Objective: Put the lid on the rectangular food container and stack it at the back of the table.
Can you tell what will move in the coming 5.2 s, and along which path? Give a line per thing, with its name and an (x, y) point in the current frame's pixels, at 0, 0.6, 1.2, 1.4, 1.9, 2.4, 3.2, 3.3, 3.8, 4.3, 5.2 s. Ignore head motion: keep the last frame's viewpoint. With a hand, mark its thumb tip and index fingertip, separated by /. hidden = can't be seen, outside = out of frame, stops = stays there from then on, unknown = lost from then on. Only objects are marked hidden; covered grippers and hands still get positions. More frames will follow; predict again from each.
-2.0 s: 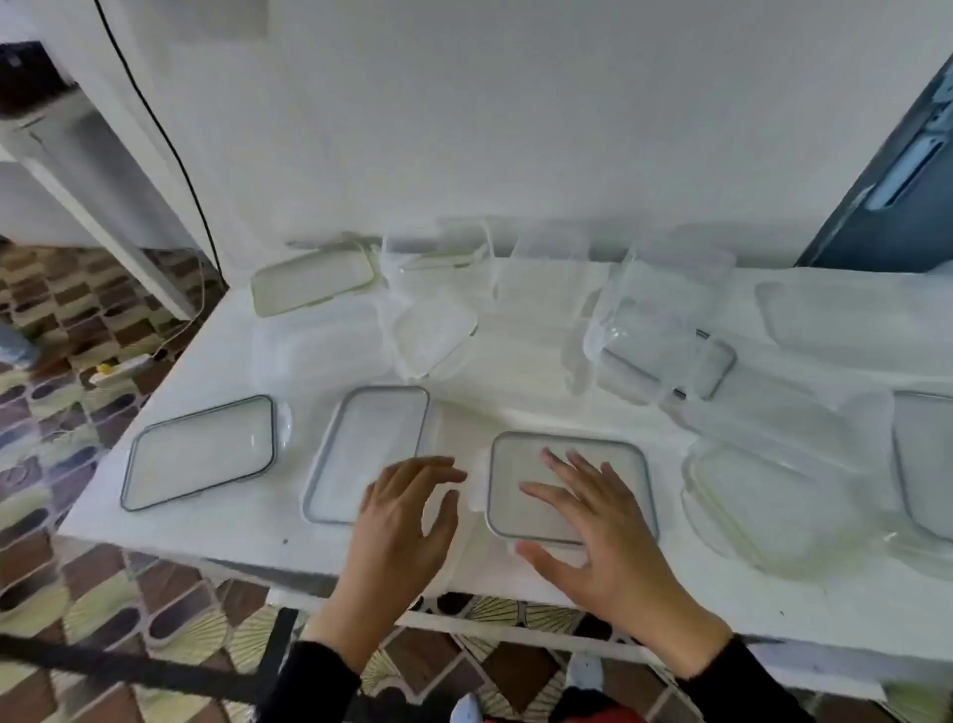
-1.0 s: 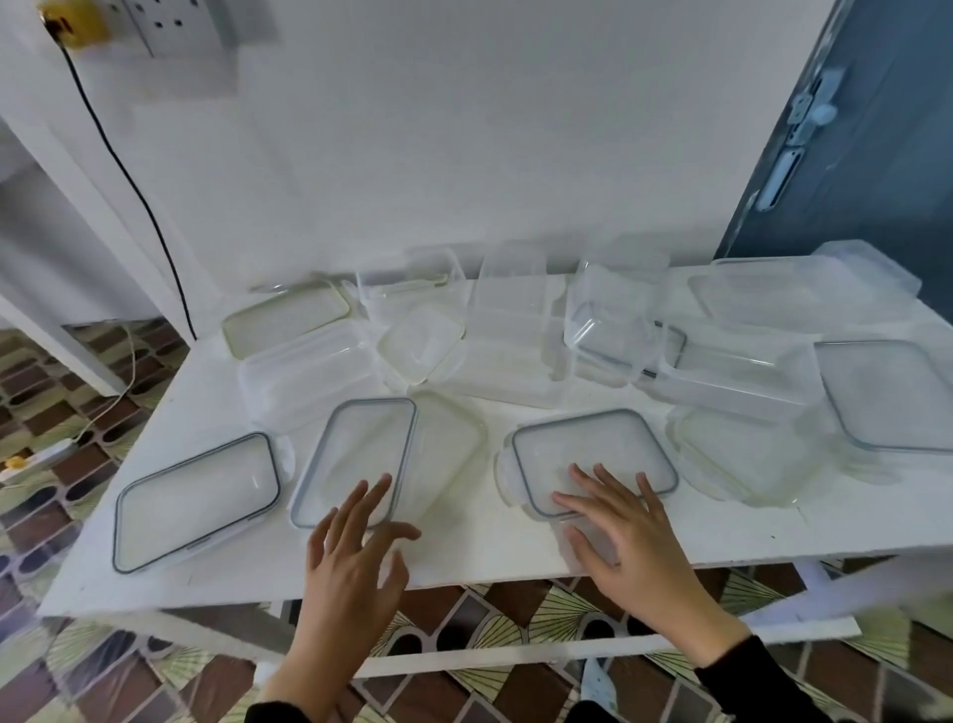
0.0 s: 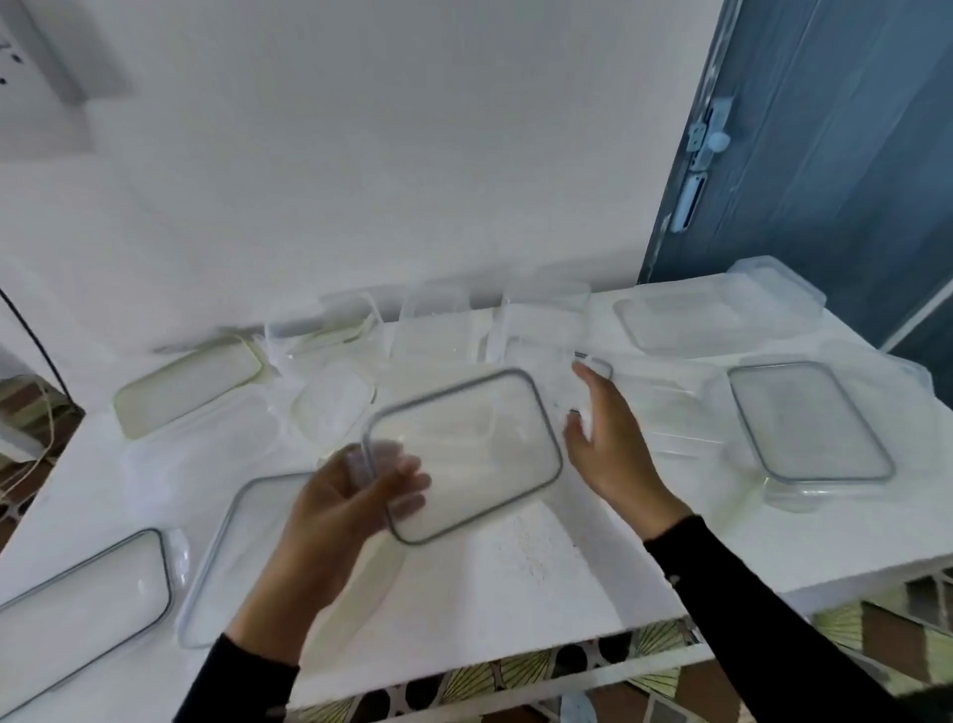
grey-rimmed rectangular lid: (463, 455) (326, 422) (418, 539) (478, 543) (519, 531) (519, 535) (520, 528) (520, 530) (519, 528) (518, 523) (556, 538)
clear rectangular food container: (542, 352) (568, 331) (509, 519) (513, 527) (512, 532) (511, 538) (512, 530) (511, 530) (509, 531) (509, 528) (541, 534)
left hand: (417, 477)/(401, 453) (242, 454)/(255, 441) (317, 536)/(343, 517) (379, 533)/(398, 519) (429, 502)/(434, 509) (441, 551)/(435, 533) (439, 539)/(427, 505) (443, 535)/(441, 506) (521, 593)/(500, 528) (521, 586)/(499, 529) (537, 583)/(515, 509)
right hand: (569, 415)/(576, 366) (578, 370)/(623, 332) (590, 521)/(578, 503) (612, 501)/(597, 474) (587, 494)/(600, 484) (582, 516)/(597, 489) (578, 505)/(591, 518) (584, 504)/(616, 478) (551, 585)/(527, 533) (547, 577)/(527, 534) (586, 607)/(573, 546)

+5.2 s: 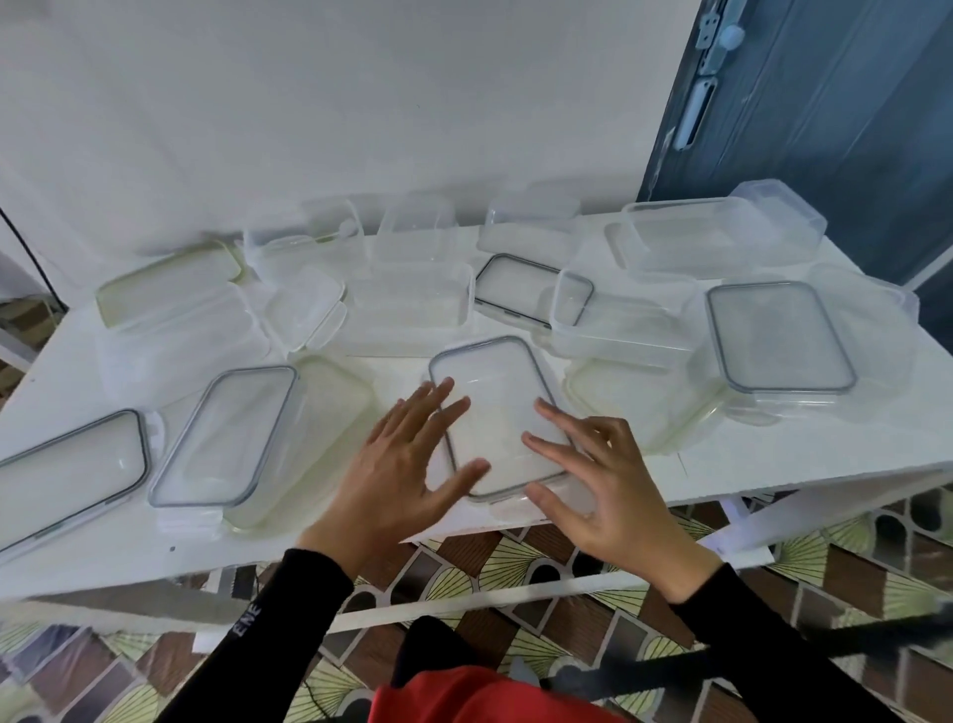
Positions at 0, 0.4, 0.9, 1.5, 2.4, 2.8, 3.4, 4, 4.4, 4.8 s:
grey-rimmed rectangular lid: (499, 416) (492, 400) (492, 399) (493, 400) (467, 409) (466, 406) (465, 402) (463, 421) (467, 405) (467, 403)
clear rectangular food container: (499, 431) (492, 418) (492, 417) (493, 418) (469, 429) (468, 427) (467, 423) (464, 436) (468, 423) (467, 421)
left hand: (481, 461)/(470, 399) (498, 475)/(487, 419) (503, 491)/(488, 423) (501, 488)/(486, 424) (476, 482)/(434, 414) (465, 485)/(449, 420) (464, 476)/(449, 421) (381, 446)/(442, 430) (485, 509)/(466, 429) (485, 495)/(464, 424)
right hand: (526, 485)/(522, 434) (510, 477)/(494, 433) (511, 485)/(496, 435) (513, 484)/(496, 434) (508, 461)/(497, 433) (506, 459)/(485, 418) (506, 455)/(489, 420) (539, 456)/(502, 432) (493, 493)/(475, 442) (491, 487)/(474, 442)

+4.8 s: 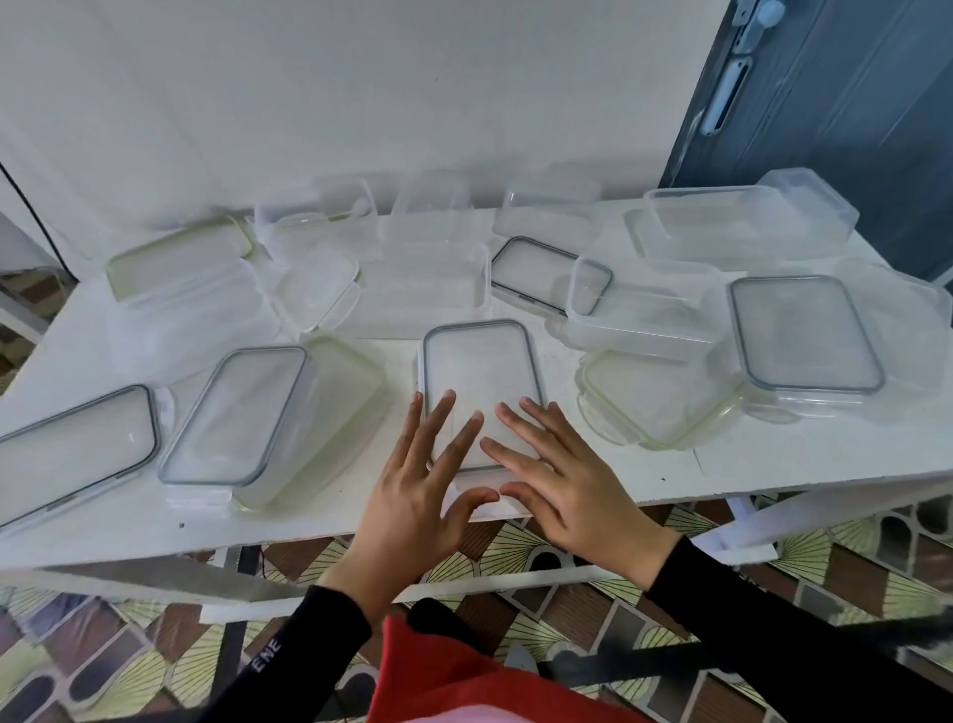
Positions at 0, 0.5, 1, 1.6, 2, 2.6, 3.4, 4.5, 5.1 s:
grey-rimmed rectangular lid: (481, 391) (492, 392) (467, 378) (332, 109) (362, 92) (414, 101) (446, 184) stops
clear rectangular food container: (481, 408) (492, 407) (467, 391) (339, 135) (362, 112) (414, 125) (444, 194) (447, 209) (447, 209)
clear rectangular food container: (429, 210) (429, 210) (429, 210) (429, 210) (414, 224) (505, 173) (470, 381) stops
grey-rimmed rectangular lid: (551, 276) (551, 276) (551, 276) (551, 276) (551, 276) (551, 276) (551, 276) (520, 250) (524, 235)
left hand: (497, 484)/(477, 412) (482, 483)/(478, 414) (413, 422)/(395, 390) (257, 129)/(252, 124) (299, 99)/(298, 97) (357, 114)/(366, 139) (447, 222)/(432, 187) (502, 238)/(506, 215) (476, 177)/(505, 168)
right hand: (503, 477)/(487, 431) (497, 473)/(484, 422) (532, 372)/(550, 328) (422, 218)/(421, 185) (378, 219)/(451, 193) (530, 140)/(525, 156) (507, 321)/(485, 361) (531, 249)/(537, 264) (566, 199)/(572, 186)

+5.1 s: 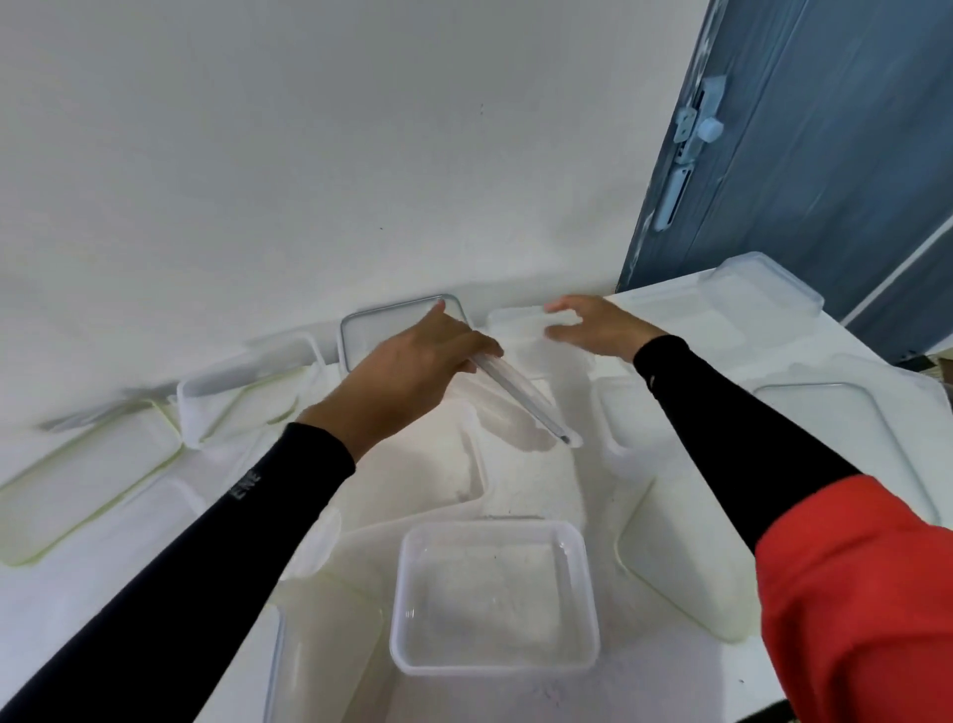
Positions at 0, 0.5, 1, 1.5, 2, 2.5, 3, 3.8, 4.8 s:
clear rectangular food container: (493, 596) (493, 596) (493, 596) (500, 601) (523, 653) (509, 652) (514, 648) (519, 656) (517, 660)
grey-rimmed rectangular lid: (514, 391) (426, 366) (398, 514) (384, 663) (538, 679) (519, 677) (523, 674) (529, 680) (527, 686)
small clear container: (536, 340) (553, 326) (540, 436) (547, 464) stops
left hand: (457, 357)/(489, 345) (341, 376)/(343, 345) (307, 533)/(283, 499) (219, 656)/(254, 616) (396, 596)/(416, 582) (401, 645)/(379, 615) (429, 687)/(417, 646) (430, 687)/(404, 639) outside/(499, 653)
right hand: (547, 335)/(547, 315) (542, 337)/(573, 299) (547, 419)/(553, 428) (571, 615)/(569, 532) (605, 585)/(600, 560) (581, 606)/(586, 548) (584, 612)/(579, 567) (602, 653)/(599, 568) (572, 712)/(535, 669)

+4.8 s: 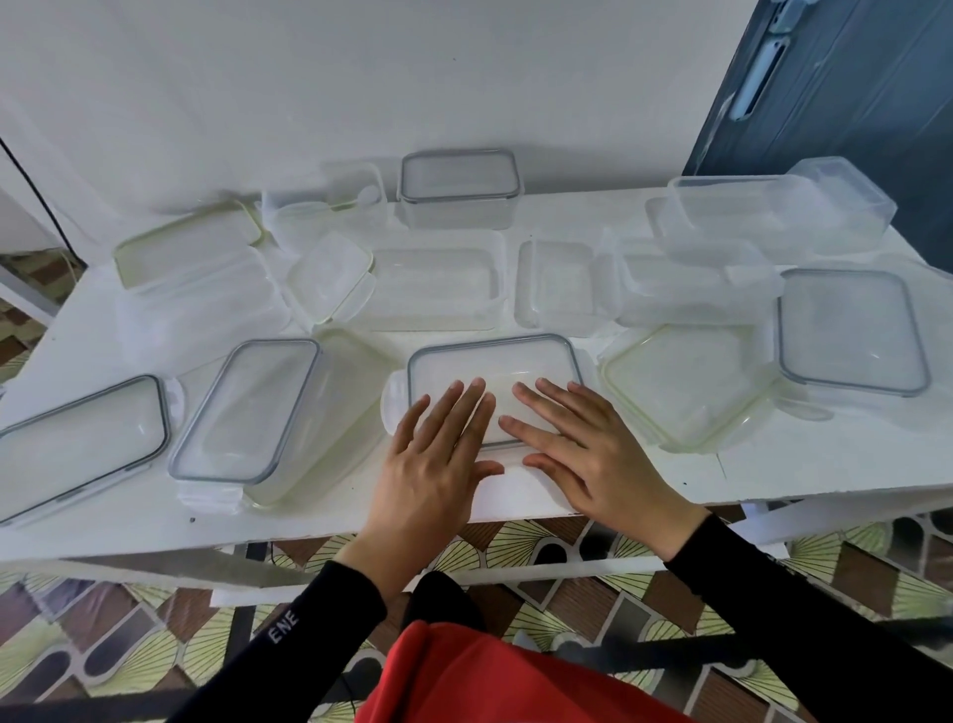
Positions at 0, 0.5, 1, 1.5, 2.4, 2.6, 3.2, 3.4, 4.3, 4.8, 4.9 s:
left hand: (496, 452)/(479, 396) (494, 452)/(480, 395) (491, 429)/(481, 371) (478, 424)/(505, 407) (519, 499)/(513, 422) (518, 496)/(514, 420) (499, 453)/(475, 379) (490, 448)/(473, 387) (489, 441)/(471, 387) stops
right hand: (528, 447)/(505, 409) (530, 414)/(510, 387) (550, 400)/(521, 383) (530, 489)/(518, 427) (531, 487)/(510, 441) (549, 445)/(526, 419) (524, 446)/(512, 405) (519, 441)/(508, 390) stops

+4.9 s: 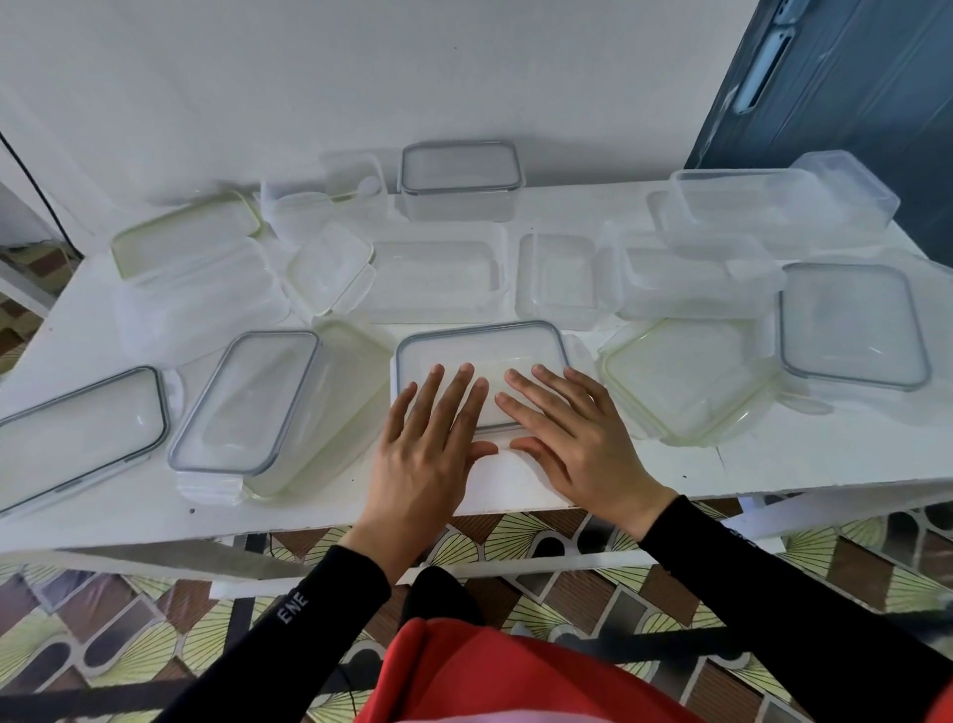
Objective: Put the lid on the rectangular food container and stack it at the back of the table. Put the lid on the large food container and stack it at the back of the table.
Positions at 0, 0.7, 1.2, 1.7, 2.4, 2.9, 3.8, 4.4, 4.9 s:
clear rectangular food container: (481, 397) (485, 398) (500, 405) (508, 397) (508, 394) (502, 390) (463, 143) (455, 135) (458, 146)
grey-rimmed rectangular lid: (481, 376) (485, 378) (501, 387) (509, 377) (509, 375) (502, 366) (463, 123) (456, 115) (457, 118)
left hand: (488, 431)/(470, 379) (485, 434)/(475, 382) (467, 434)/(471, 374) (502, 465)/(497, 395) (507, 459)/(496, 398) (429, 400)/(398, 337) (442, 176)/(397, 121) (429, 170)/(396, 116) (253, 296)/(238, 262)
right hand: (514, 427)/(504, 384) (532, 410)/(512, 379) (550, 449)/(535, 401) (528, 457)/(513, 405) (520, 457)/(511, 408) (550, 407)/(575, 329) (489, 166)/(515, 117) (484, 156)/(502, 135) (420, 310)/(420, 296)

